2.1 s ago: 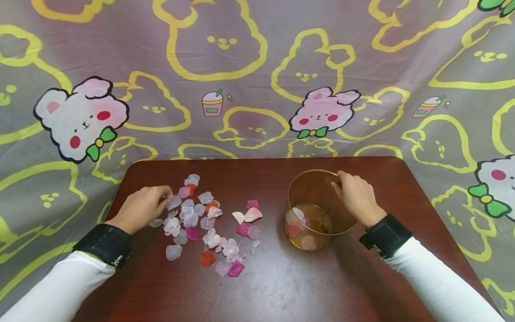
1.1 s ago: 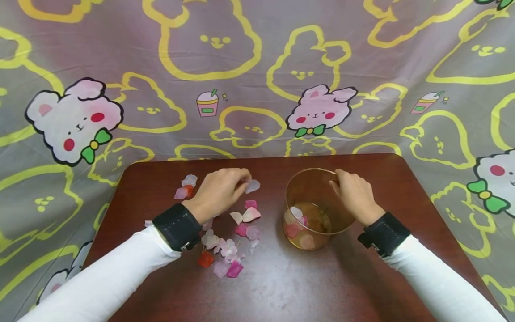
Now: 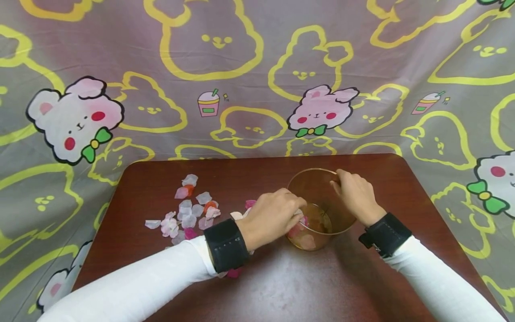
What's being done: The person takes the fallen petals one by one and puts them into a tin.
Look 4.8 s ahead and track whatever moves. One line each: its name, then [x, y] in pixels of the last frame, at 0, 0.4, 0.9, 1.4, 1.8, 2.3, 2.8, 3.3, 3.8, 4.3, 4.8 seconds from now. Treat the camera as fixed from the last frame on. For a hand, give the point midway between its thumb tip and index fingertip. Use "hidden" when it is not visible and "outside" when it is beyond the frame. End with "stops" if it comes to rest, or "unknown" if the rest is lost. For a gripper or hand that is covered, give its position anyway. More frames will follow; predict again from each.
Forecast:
small white petal: [153, 224] [153, 224] [153, 224] [154, 224] [154, 224] [154, 215] [194, 192] [246, 186] [298, 201] [311, 222] hidden
left hand: [289, 208] [250, 189] [193, 192] [152, 208] [146, 221] [146, 212] [185, 193] [234, 186] [281, 198] [289, 218] [289, 212]

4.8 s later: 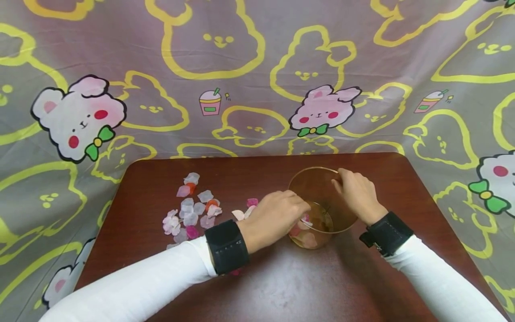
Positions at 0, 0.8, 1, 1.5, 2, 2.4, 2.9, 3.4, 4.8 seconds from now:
pale pink blossom with stem: [171, 224] [171, 224] [171, 224] [171, 224] [169, 229] [165, 225] [167, 205] [202, 190] [321, 216]
left hand: [290, 211] [213, 185] [195, 189] [171, 208] [165, 221] [159, 216] [160, 196] [191, 180] [307, 201]

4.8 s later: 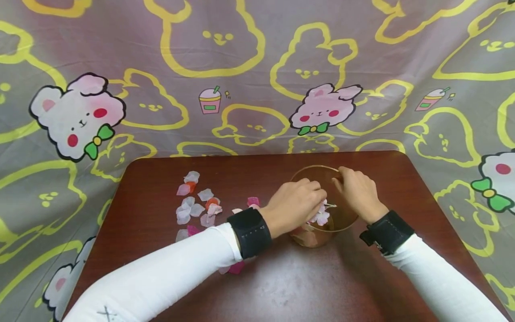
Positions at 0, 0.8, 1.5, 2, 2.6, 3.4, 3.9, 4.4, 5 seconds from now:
translucent lilac petal: [183, 235] [183, 235] [183, 235] [183, 235] [179, 224] [226, 191] [279, 185] [310, 207] hidden
translucent white petal: [174, 251] [174, 251] [174, 251] [174, 251] [173, 241] hidden hidden [172, 239] [172, 239]
left hand: [307, 200] [266, 185] [191, 208] [174, 231] [168, 222] [214, 190] [262, 183] [292, 201] [293, 200]

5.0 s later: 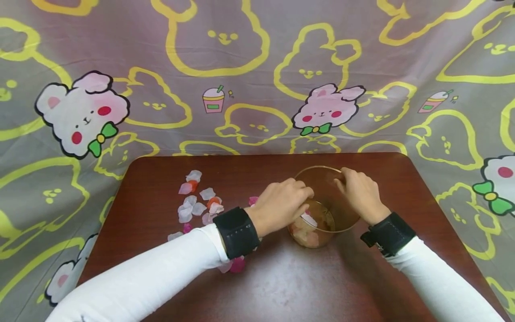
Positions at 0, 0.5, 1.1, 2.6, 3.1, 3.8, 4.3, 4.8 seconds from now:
translucent white petal: [175, 236] [175, 236] [175, 236] [169, 222] [192, 189] [285, 178] [316, 211] hidden
left hand: [295, 200] [253, 181] [196, 202] [159, 222] [181, 189] [266, 178] [294, 207] [294, 203]

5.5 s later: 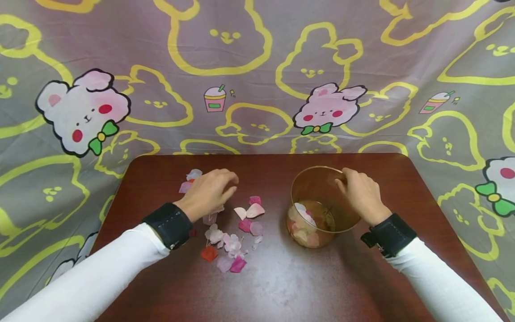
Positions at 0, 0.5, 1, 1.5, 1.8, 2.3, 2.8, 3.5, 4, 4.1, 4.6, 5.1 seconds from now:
bluish white petal: hidden hidden [181, 208] [175, 206] hidden hidden hidden hidden [308, 206] stops
left hand: [227, 186] [186, 204] [174, 213] [171, 199] [184, 188] [221, 174] [273, 181] [302, 214] [299, 203] [292, 196] [238, 176] [189, 187]

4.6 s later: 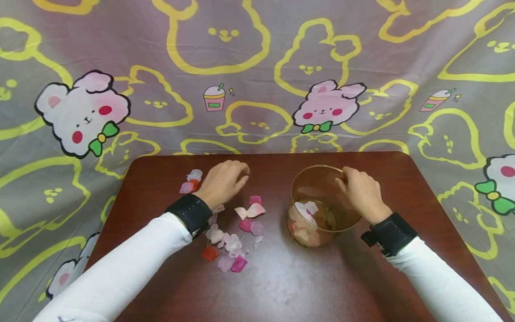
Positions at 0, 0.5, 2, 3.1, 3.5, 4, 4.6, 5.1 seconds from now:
bluish white petal: hidden hidden [185, 188] [294, 181] [302, 195] [312, 211] hidden hidden
left hand: [237, 175] [189, 187] [182, 183] [281, 183] [302, 205] [303, 209] [258, 180] [199, 187]

